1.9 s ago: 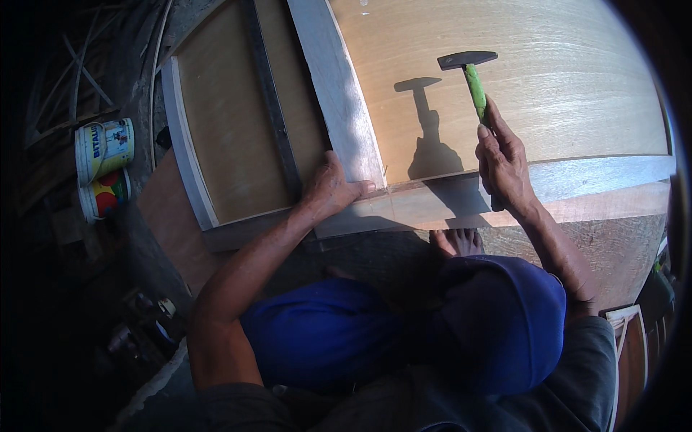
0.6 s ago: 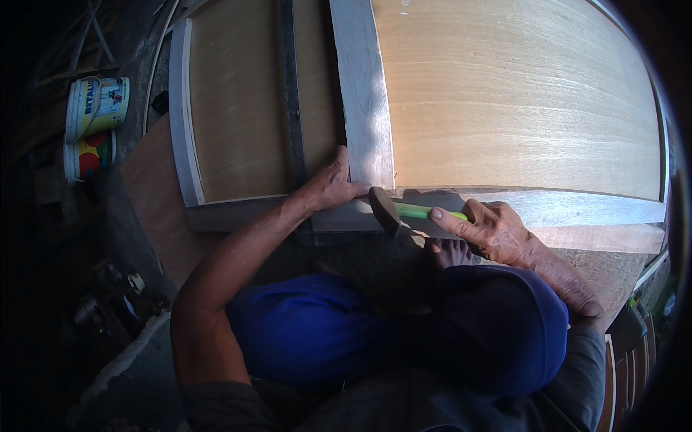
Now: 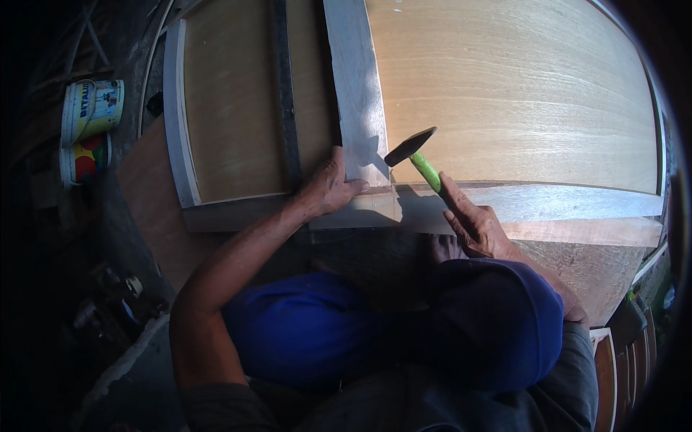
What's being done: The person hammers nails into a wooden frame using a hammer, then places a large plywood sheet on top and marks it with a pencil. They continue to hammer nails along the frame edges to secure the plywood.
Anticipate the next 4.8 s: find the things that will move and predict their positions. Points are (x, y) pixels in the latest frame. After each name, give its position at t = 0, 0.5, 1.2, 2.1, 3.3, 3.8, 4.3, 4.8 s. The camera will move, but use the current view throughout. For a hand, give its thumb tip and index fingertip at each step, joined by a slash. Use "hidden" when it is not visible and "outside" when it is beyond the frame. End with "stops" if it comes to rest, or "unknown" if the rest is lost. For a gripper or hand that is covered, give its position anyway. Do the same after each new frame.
hammer with green handle: (428, 173) (447, 139) (497, 103) (348, 98) (305, 151) (330, 154) (336, 150) (335, 138)
left hand: (363, 184)/(345, 156) (361, 184)/(343, 159) (364, 188)/(345, 164) (341, 111)/(362, 131) (354, 164)/(365, 165) (360, 165)/(371, 167) (363, 164)/(373, 167) (371, 180)/(366, 179)
right hand: (448, 213)/(443, 174) (470, 173)/(459, 147) (475, 164)/(474, 132) (372, 154)/(359, 143) (350, 168)/(325, 153) (370, 151)/(336, 146) (374, 145)/(341, 141) (377, 140)/(354, 130)

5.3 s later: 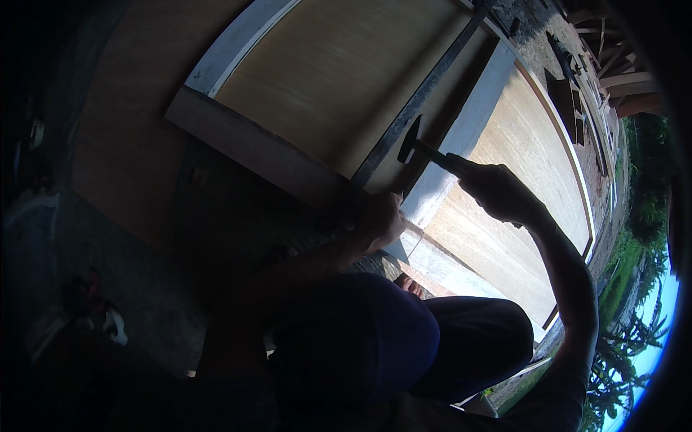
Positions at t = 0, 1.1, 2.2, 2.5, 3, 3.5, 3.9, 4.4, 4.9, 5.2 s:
hammer with green handle: (431, 153) (430, 193) (457, 126) (448, 146) (423, 204) (429, 185) (430, 186) (420, 207) (413, 219) (410, 223)
left hand: (402, 215)/(398, 204) (368, 171)/(352, 176) (364, 170)/(350, 175) (369, 169)/(353, 174) (371, 171)/(356, 175) (365, 171)/(352, 174) (367, 166)/(352, 169) (367, 168)/(352, 171) (307, 157)/(318, 142) (295, 166)/(305, 161)
right hand: (465, 184)/(451, 158) (459, 198)/(450, 167) (471, 184)/(470, 147) (462, 192)/(462, 154) (450, 223)/(437, 193) (451, 222)/(444, 189) (449, 222)/(447, 184) (442, 234)/(435, 200) (422, 260)/(425, 228) (420, 271)/(422, 239)

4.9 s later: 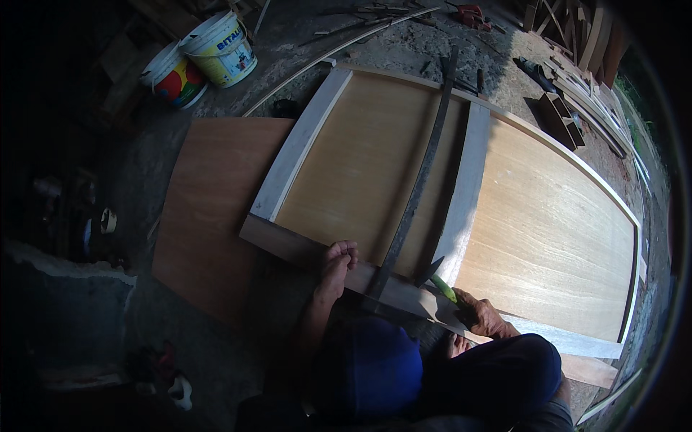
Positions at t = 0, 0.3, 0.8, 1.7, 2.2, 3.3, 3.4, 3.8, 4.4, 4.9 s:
hammer with green handle: (443, 286) (444, 290) (445, 292) (455, 293) (560, 421) (596, 67) (581, 41) outside (449, 28) (407, 59)
left hand: (349, 258)/(354, 244) (341, 265)/(348, 260) (359, 306)/(351, 302) (357, 320)/(340, 318) (319, 358)/(309, 357) (441, 26)/(438, 35) outside/(446, 2) outside (536, 80)/(533, 88) (473, 122)/(468, 138)
right hand: (459, 318)/(455, 290) (462, 328)/(456, 301) (465, 330)/(462, 301) (468, 316)/(469, 310) outside (605, 84)/(608, 88) (589, 56)/(591, 58) outside (467, 33)/(464, 35) (450, 76)/(440, 78)

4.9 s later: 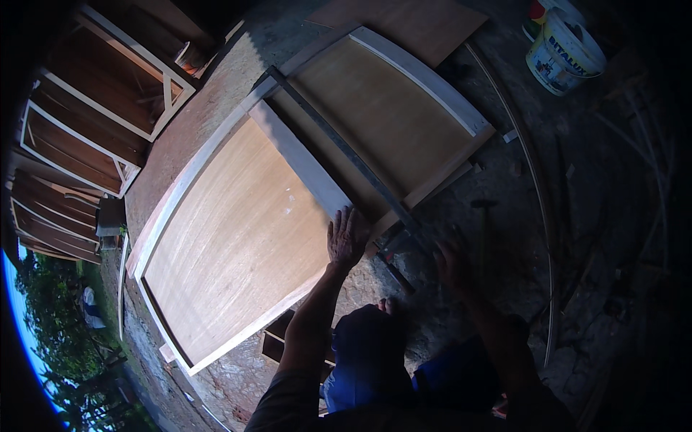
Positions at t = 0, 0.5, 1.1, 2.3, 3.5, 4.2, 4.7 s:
long metal bar clamp: (362, 164) (362, 164) (362, 164) (362, 164) (439, 151) (541, 178) (556, 207)
left hand: (368, 232)/(353, 210) (386, 229)/(368, 206) (386, 227)/(369, 206) (383, 225)/(366, 204) (374, 223)/(359, 204) (362, 219)/(344, 199) (379, 211)/(363, 189)
right hand: (436, 255)/(439, 240) (417, 277)/(422, 267) (422, 272)/(429, 260) (408, 267)/(416, 246) (481, 260)/(478, 270) (532, 261)/(528, 266) (513, 266)/(526, 256)

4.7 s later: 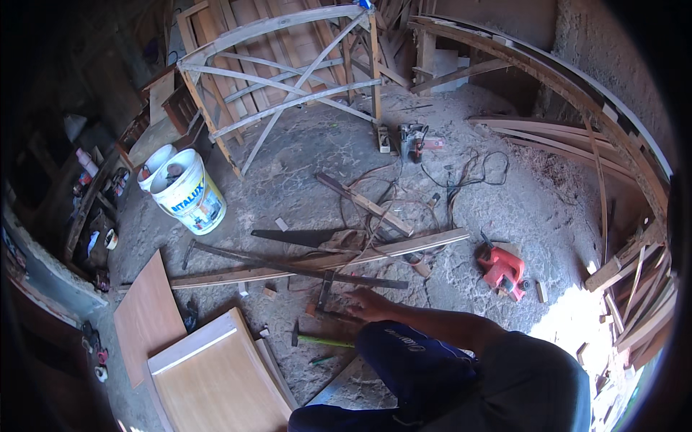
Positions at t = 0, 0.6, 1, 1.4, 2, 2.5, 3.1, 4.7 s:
long plywood sheet: (578, 86) (578, 86) (578, 86) (578, 86) (621, 106) (644, 116) hidden outside
left hand: (295, 417)/(275, 423) (302, 418)/(290, 420) (426, 332)/(417, 333) (355, 415)/(351, 410) (415, 410)/(411, 410) (597, 184)/(581, 185) unknown
right hand: (350, 313)/(344, 295) (421, 360)/(416, 347) (461, 392)/(461, 385) (567, 354)/(560, 360) unknown

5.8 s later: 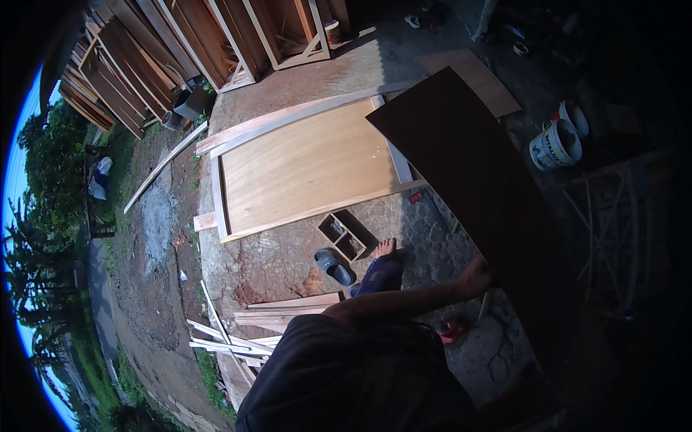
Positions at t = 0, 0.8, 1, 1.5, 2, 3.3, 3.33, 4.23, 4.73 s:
long plywood sheet: (508, 216) (448, 199) (435, 190) (433, 158) (339, 156) (255, 173) (256, 170) (274, 128) (294, 147)
left hand: (504, 267)/(511, 260) (418, 207)/(424, 202) (402, 188)/(409, 186) (388, 149)/(392, 147) (295, 176)/(291, 173) (164, 277)/(170, 269) (164, 277)/(169, 268) (191, 225)/(186, 218) (216, 214)/(219, 214)
right hand: (532, 363)/(539, 366) (526, 297)/(536, 294) (518, 273)/(527, 271) (511, 229)/(517, 226) (450, 161)/(449, 156) (265, 180)/(276, 173) (263, 179)/(274, 172) (293, 141)/(297, 141) (303, 173)/(306, 175)

